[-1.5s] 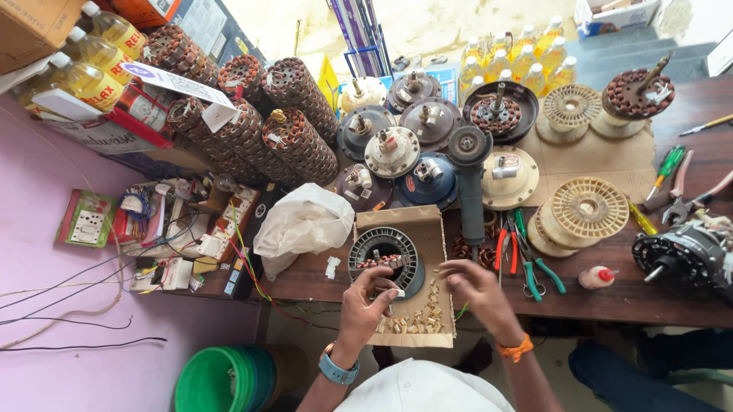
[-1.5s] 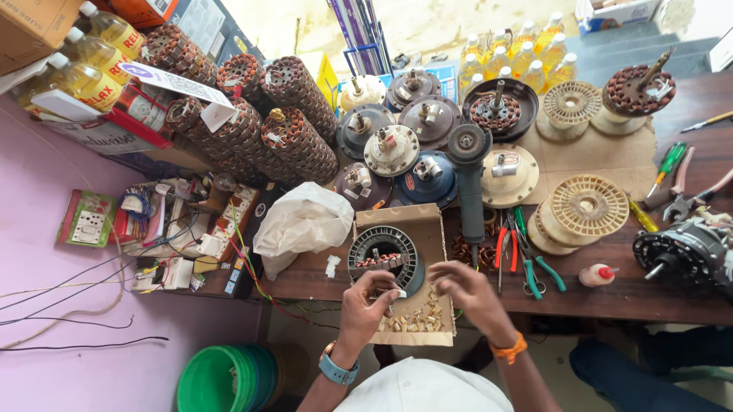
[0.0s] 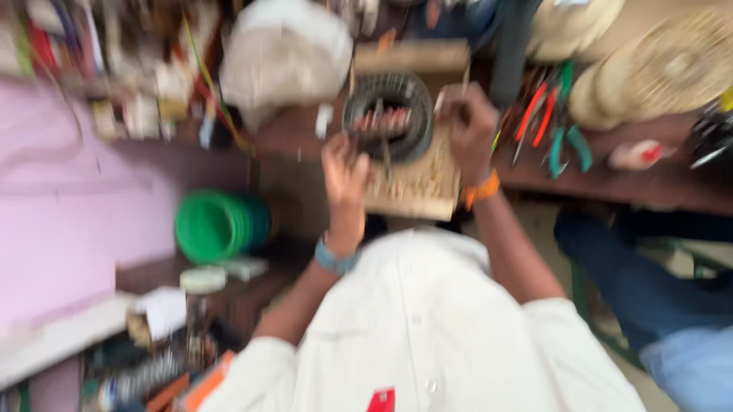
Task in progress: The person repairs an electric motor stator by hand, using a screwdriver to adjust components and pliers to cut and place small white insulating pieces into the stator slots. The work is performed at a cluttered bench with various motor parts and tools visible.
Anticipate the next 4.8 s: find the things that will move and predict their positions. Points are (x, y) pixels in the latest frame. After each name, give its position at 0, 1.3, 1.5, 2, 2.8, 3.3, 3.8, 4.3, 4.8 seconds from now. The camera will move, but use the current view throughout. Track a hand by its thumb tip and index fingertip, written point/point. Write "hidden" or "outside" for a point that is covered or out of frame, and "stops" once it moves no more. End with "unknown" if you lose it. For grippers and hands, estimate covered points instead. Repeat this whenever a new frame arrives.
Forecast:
copper-wound stator with shaft: (381, 124) (378, 129) (381, 120) (367, 123) (406, 127) (399, 120) (403, 118) (400, 121) (407, 128)
small white insulating piece: (440, 103) hidden hidden (427, 135) (462, 125) (416, 137) (414, 142) (408, 143) (416, 152)
left hand: (363, 161)/(350, 140) (372, 165)/(375, 123) (371, 146)/(366, 110) (353, 137)/(314, 94) (406, 131)/(408, 92) (402, 128)/(393, 104) (398, 129)/(393, 99) (398, 133)/(405, 102) (403, 138)/(411, 115)
right hand: (450, 110)/(444, 106) (388, 158)/(385, 153) (404, 142)/(405, 141) (433, 134)/(432, 136) (464, 125)/(466, 123) (418, 134)/(421, 133) (415, 142)/(416, 140) (410, 138)/(415, 136) (418, 149)/(423, 152)

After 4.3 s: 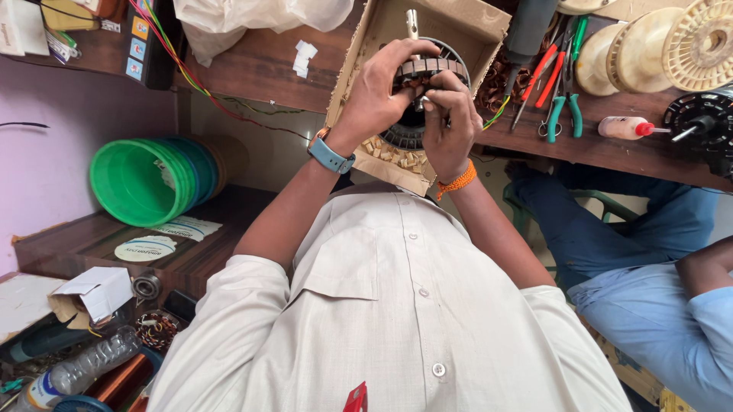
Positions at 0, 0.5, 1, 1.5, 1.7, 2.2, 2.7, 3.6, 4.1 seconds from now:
copper-wound stator with shaft: (426, 73) (432, 84) (421, 83) (411, 71) (412, 63) (407, 73) (408, 67) (422, 77) (428, 84)
left hand: (414, 86)/(433, 49) (417, 93)/(436, 66) (394, 109)/(417, 86) (394, 86)/(407, 67) (399, 74)/(405, 64) (387, 84)/(394, 63) (390, 98)/(392, 63) (409, 107)/(418, 79) (397, 105)/(414, 85)
right hand: (427, 94)/(435, 93) (433, 107)/(439, 111) (422, 106)/(429, 103) (411, 92)/(417, 88) (410, 86)/(415, 83) (407, 88)/(412, 84) (407, 90)/(411, 85) (424, 99)/(429, 96) (424, 102)/(430, 101)

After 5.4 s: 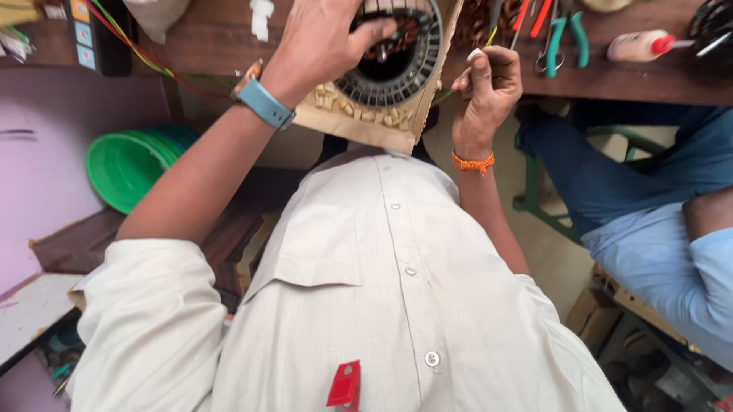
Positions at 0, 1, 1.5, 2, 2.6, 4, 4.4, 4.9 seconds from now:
copper-wound stator with shaft: (387, 29) (378, 18) (372, 15) (386, 9) (385, 10) (378, 4) outside outside
small white insulating piece: (474, 54) (401, 14) (389, 17) (390, 17) (389, 17) hidden hidden hidden
left hand: (389, 34)/(377, 1) (377, 34)/outside (374, 32)/outside (394, 21)/outside (396, 24)/outside (384, 17)/outside (380, 10)/outside (374, 4)/outside
right hand: (478, 59)/(482, 56) (414, 17)/(405, 9) (400, 16)/(393, 6) (404, 19)/(397, 15) (409, 26)/(399, 23) (400, 25)/(378, 14) (409, 25)/outside (399, 20)/outside

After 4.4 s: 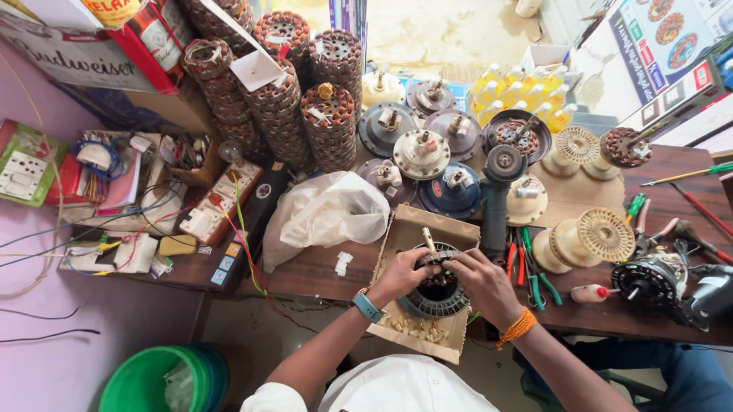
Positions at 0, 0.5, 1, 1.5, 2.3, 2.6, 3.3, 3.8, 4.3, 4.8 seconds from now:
copper-wound stator with shaft: (438, 263) (434, 260) (433, 262) (433, 262) (433, 264) (431, 262) (436, 266) (432, 277) (440, 289) (447, 300)
left hand: (438, 270)/(437, 259) (434, 267)/(436, 254) (434, 269)/(437, 254) (433, 270)/(435, 253) (432, 270)/(436, 255) (429, 271)/(433, 256) (430, 272)/(428, 254) (420, 283)/(427, 265) (431, 297)/(430, 276) (445, 312)/(440, 290)
right hand: (462, 279)/(448, 263) (455, 275)/(445, 260) (449, 280)/(443, 267) (452, 280)/(445, 268) (456, 280)/(447, 262) (448, 280)/(443, 265) (444, 270)/(452, 246) (438, 286)/(441, 265) (441, 294)/(446, 276) (452, 311)/(454, 284)

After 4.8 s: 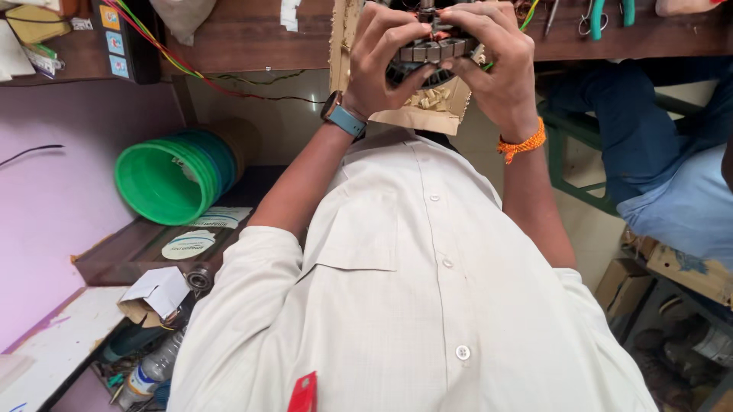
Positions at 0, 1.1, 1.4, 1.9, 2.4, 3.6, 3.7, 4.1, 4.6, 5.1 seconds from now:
copper-wound stator with shaft: (433, 48) (432, 45) outside outside outside (431, 52) (431, 52) (428, 62) (431, 60) (438, 31)
left hand: (430, 66)/(422, 31) (429, 59)/(423, 20) (429, 15)/outside (446, 12)/outside (448, 13)/outside (436, 70)/(424, 23) (432, 70)/(421, 23) (430, 73)/(419, 42) (433, 73)/(421, 45) (434, 48)/(426, 15)
right hand: (439, 64)/(444, 17) (431, 59)/(451, 18) (463, 16)/(474, 5) (474, 5)/outside (481, 3)/outside (430, 69)/(443, 23) (432, 70)/(444, 23) (430, 72)/(444, 30) (434, 69)/(447, 40) (442, 49)/(470, 11)

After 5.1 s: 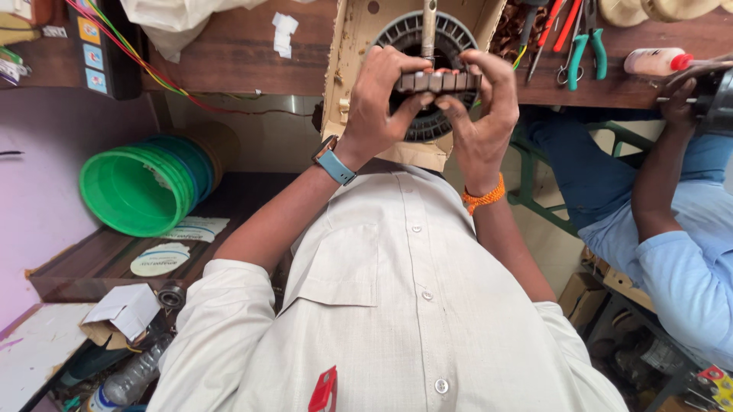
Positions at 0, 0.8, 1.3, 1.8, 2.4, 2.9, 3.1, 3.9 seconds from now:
copper-wound stator with shaft: (434, 82) (445, 57) (445, 61) (445, 60) (432, 59) (440, 62) (421, 55) (416, 49)
shallow cardboard box: (410, 69) (410, 69) (410, 69) (410, 69) (410, 69) (410, 69) (433, 73) (448, 71)
left hand: (429, 96)/(424, 67) (442, 77)/(444, 41) (441, 67)/(443, 42) (433, 78)/(452, 34) (417, 73)/(419, 29) (445, 31)/(487, 30) (442, 6)/outside (418, 76)/(397, 42)
right hand: (437, 100)/(464, 68) (471, 85)/(464, 63) (465, 86)/(486, 53) (472, 81)/(514, 43) (466, 98)/(489, 62) (455, 123)/(477, 73) (435, 135)/(434, 104) (493, 47)/(491, 36)

